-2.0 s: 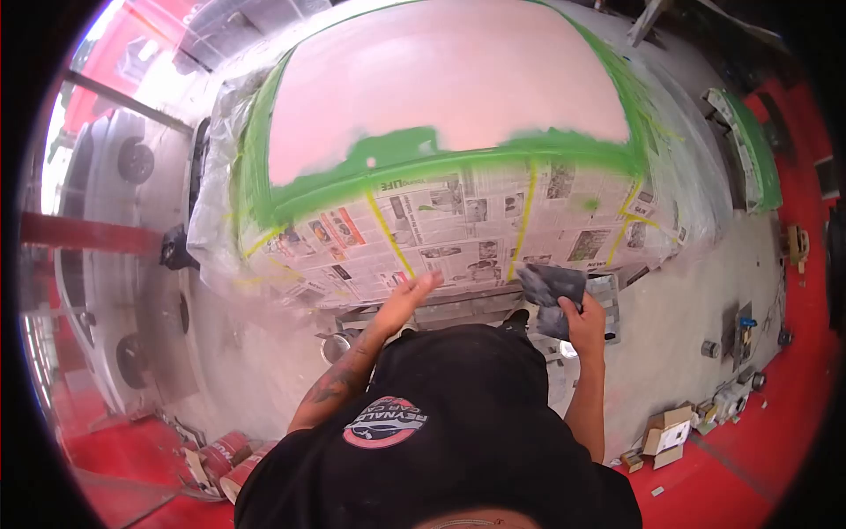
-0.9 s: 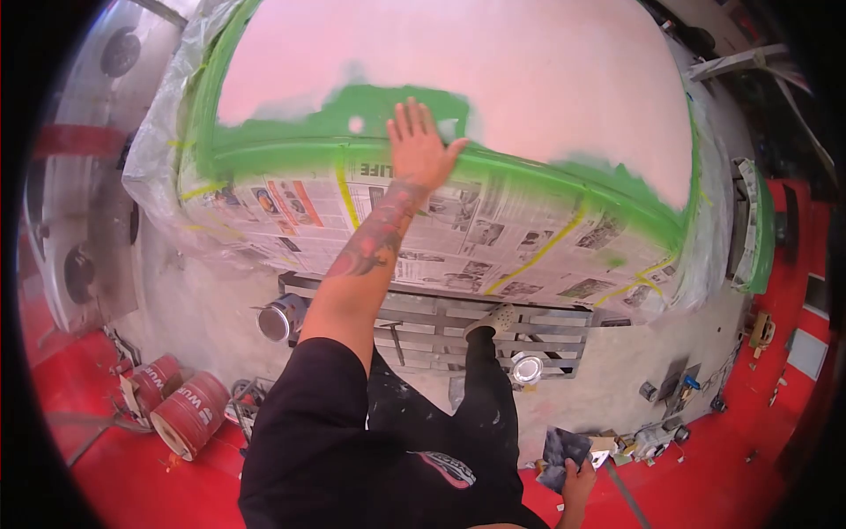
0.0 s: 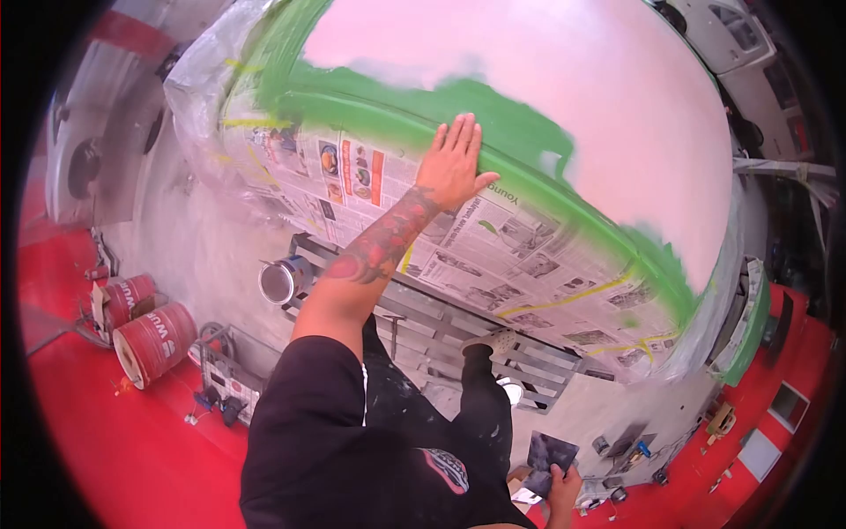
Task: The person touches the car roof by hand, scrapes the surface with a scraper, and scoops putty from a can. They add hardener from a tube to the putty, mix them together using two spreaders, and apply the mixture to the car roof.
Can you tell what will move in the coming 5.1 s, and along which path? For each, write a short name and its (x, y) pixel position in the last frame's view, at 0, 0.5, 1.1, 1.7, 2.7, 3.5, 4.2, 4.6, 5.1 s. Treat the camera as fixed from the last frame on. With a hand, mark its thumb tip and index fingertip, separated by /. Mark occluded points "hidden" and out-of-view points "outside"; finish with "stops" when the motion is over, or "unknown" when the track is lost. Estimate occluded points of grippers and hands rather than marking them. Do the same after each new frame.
dark metal spreader: (553, 452) (516, 464) (471, 468) (403, 476) (442, 453) (422, 466) (466, 483) (514, 394) (686, 262)
bluish metal spreader: (538, 481) (494, 490) (440, 496) (372, 487) (412, 472) (396, 482) (440, 489) (487, 403) (659, 253)
left hand: (489, 165)/(468, 119) (357, 102)/(336, 72) (386, 132)/(397, 88) (521, 179)/(566, 160) (352, 129)/(393, 98) unknown
right hand: (554, 467)/(555, 464) (516, 481)/(521, 477) (463, 490)/(469, 485) (396, 489)/(403, 486) (436, 468)/(443, 464) (417, 481)/(421, 479) (459, 493)/(460, 487) (514, 408)/(511, 406) (683, 277)/(675, 275)

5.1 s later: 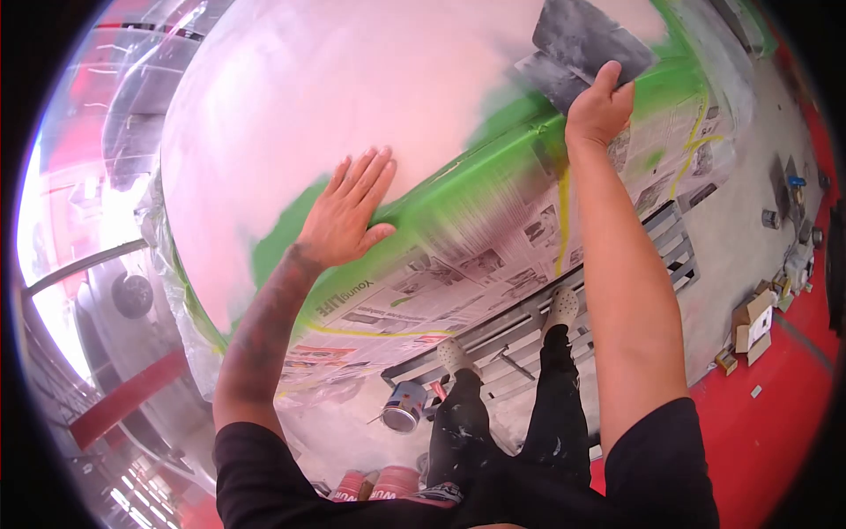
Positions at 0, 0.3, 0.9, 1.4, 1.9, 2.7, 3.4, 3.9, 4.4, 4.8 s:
dark metal spreader: (591, 40) (581, 38) (582, 44) (577, 43) (579, 43) (579, 50) (582, 57) (578, 48) (576, 40) (573, 39)
left hand: (396, 225)/(391, 160) (458, 121)/(459, 63) (410, 194)/(403, 128) (454, 86)/(442, 34) (407, 174)/(396, 112) (422, 169)/(482, 140) (408, 157)/(425, 91) (404, 232)/(404, 160) (349, 290)/(335, 232) (317, 240)/(315, 196)
right hand: (611, 62)/(607, 68) (606, 56)/(604, 72) (601, 60)/(603, 82) (598, 56)/(596, 82) (596, 55)/(599, 85) (597, 53)/(598, 74) (595, 55)/(599, 77) (595, 53)/(599, 76) (595, 53)/(599, 77) (592, 53)/(596, 83)

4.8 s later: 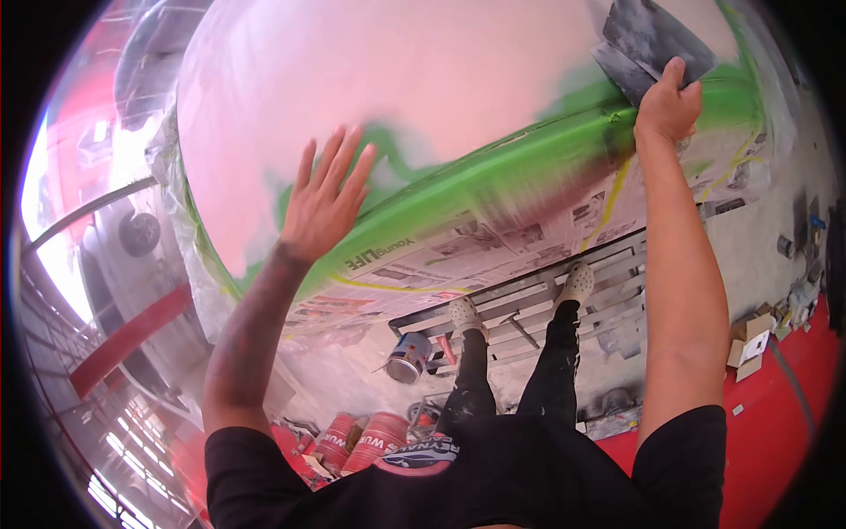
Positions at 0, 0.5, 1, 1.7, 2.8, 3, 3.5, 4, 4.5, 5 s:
dark metal spreader: (657, 38) (657, 42) (670, 50) (654, 404) (676, 374) (678, 369) (667, 356) (565, 453) (416, 518) outside
bluish metal spreader: (625, 73) (623, 74) (631, 76) (638, 420) (661, 397) (664, 394) (661, 387) (570, 477) outside outside
left hand: (360, 192)/(367, 146) (366, 115)/(420, 73) (498, 190)/(520, 117) (718, 103)/(728, 69) unknown
right hand: (675, 59)/(670, 86) (674, 57)/(669, 76) (690, 71)/(694, 75) (663, 411)/(658, 407) (685, 383)/(679, 381) (689, 380)/(683, 378) (675, 370)/(674, 360) (585, 466)/(588, 445) outside/(431, 519) outside

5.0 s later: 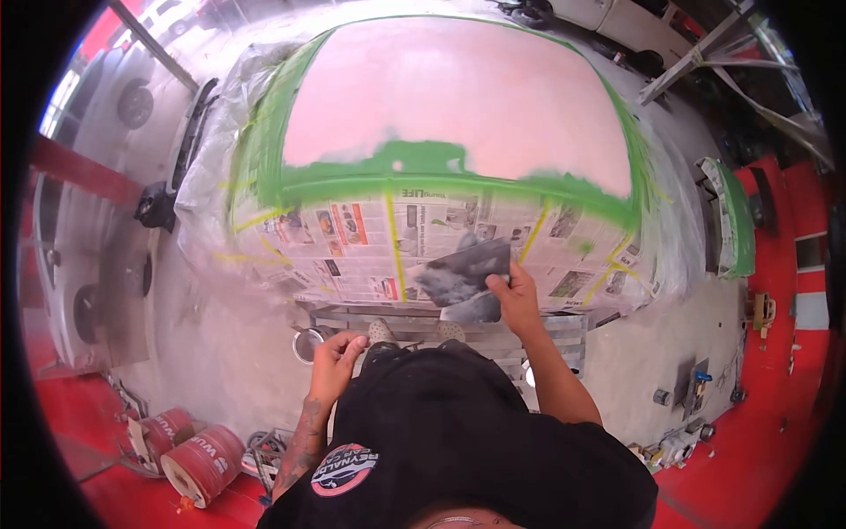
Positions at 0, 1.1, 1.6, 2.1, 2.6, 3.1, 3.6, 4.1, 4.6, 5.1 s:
dark metal spreader: (465, 271) (277, 362) (299, 446) (293, 377) (376, 333) (429, 278) (454, 258) (437, 277) (440, 274) (445, 275)
bluish metal spreader: (472, 309) (416, 329) (388, 324) (348, 360) (429, 367) (456, 326) (476, 309) (464, 323) (466, 320) (471, 323)
left hand: (365, 346)/(364, 346) (251, 401)/(240, 374) (293, 459)/(292, 447) (266, 378)/(275, 359) (353, 349)/(351, 331) (394, 408)/(397, 390) (368, 413)/(370, 402) (378, 432)/(359, 413) (388, 492)/(400, 493) (392, 455)/(383, 430)
right hand: (484, 278)/(481, 262) (417, 328)/(405, 319) (381, 320)/(380, 311) (344, 354)/(328, 334) (413, 350)/(399, 334) (451, 299)/(443, 293) (475, 280)/(468, 279) (459, 296)/(455, 290) (461, 294)/(459, 288) (464, 293)/(464, 290)

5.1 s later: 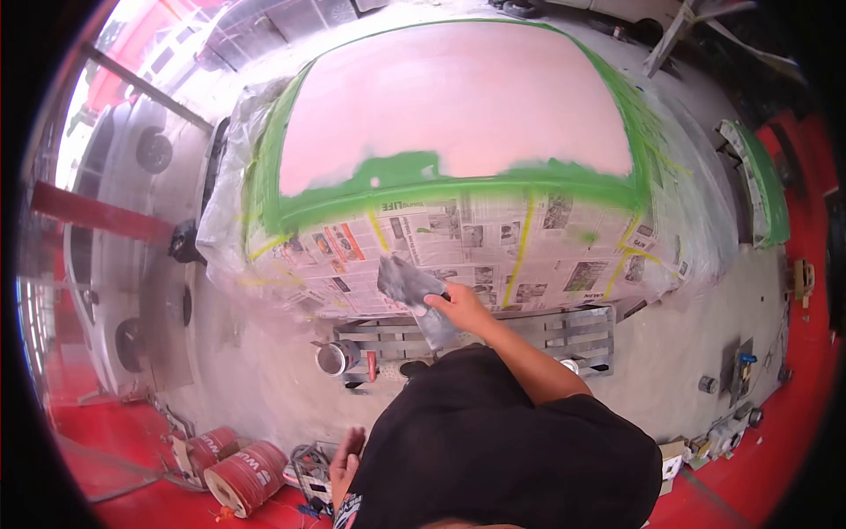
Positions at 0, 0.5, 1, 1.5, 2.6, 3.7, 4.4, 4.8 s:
dark metal spreader: (408, 283) (377, 308) (274, 358) (320, 413) (323, 379) stops
bluish metal spreader: (439, 328) (420, 342) (379, 360) (300, 370) (316, 395) stops
long flat metal putty stick: (324, 349) (324, 349) hidden hidden (323, 363) (307, 332) (301, 353) (298, 371)
left hand: (352, 454)/(351, 431) (341, 388)/(328, 374) (259, 367)/(263, 345) (309, 411)/(300, 383) (322, 388)/(320, 385) stops
right hand: (427, 299)/(431, 296) (407, 315)/(406, 307) (372, 344)/(373, 347) (300, 365)/(300, 365) (319, 356)/(327, 350) (287, 311)/(289, 311) (284, 336)/(286, 337) (287, 361)/(289, 359)

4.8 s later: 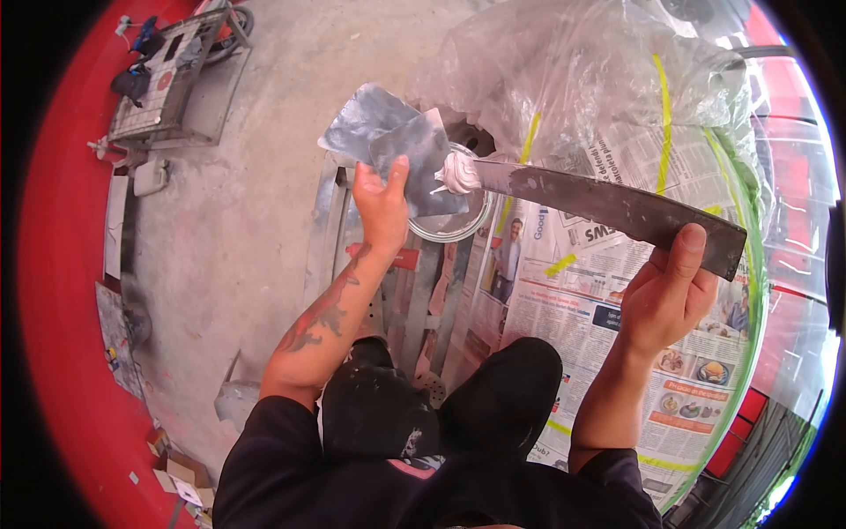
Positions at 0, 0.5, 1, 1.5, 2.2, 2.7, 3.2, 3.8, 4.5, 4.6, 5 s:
dark metal spreader: (418, 164) (427, 155) (377, 143) (384, 161) (396, 160) (406, 151) (284, 173) (268, 210) (360, 223) (370, 228) (375, 242)
bluish metal spreader: (361, 120) (364, 112) (312, 118) (332, 126) (342, 124) (348, 115) (275, 143) (249, 189) (304, 183) (317, 184) (329, 189)
long flat metal putty stick: (595, 200) (585, 171) (464, 190) (524, 185) (565, 180) (566, 176) (455, 220) stops
red hardener tube: (394, 258) (394, 258) (394, 258) (394, 258) (394, 258) (394, 258) (394, 258) (378, 263) (447, 249) (454, 237) (453, 250)
left hand: (403, 158)/(392, 149) (410, 149)/(398, 136) (355, 140)/(349, 122) (369, 153)/(357, 137) (382, 152)/(366, 136) (390, 145)/(381, 134) (272, 172)/(280, 161) (249, 210)/(259, 196) (332, 211)/(337, 188) (349, 216)/(350, 197) (354, 225)/(358, 206)
right hand: (697, 233)/(671, 215) (636, 170)/(609, 181) (495, 186)/(497, 193) (616, 190)/(596, 194) (682, 215)/(657, 219) (630, 182)/(619, 198) (463, 274)/(472, 267) (387, 303)/(384, 279) (466, 267)/(453, 255) (469, 257)/(458, 258) (462, 275)/(458, 259)

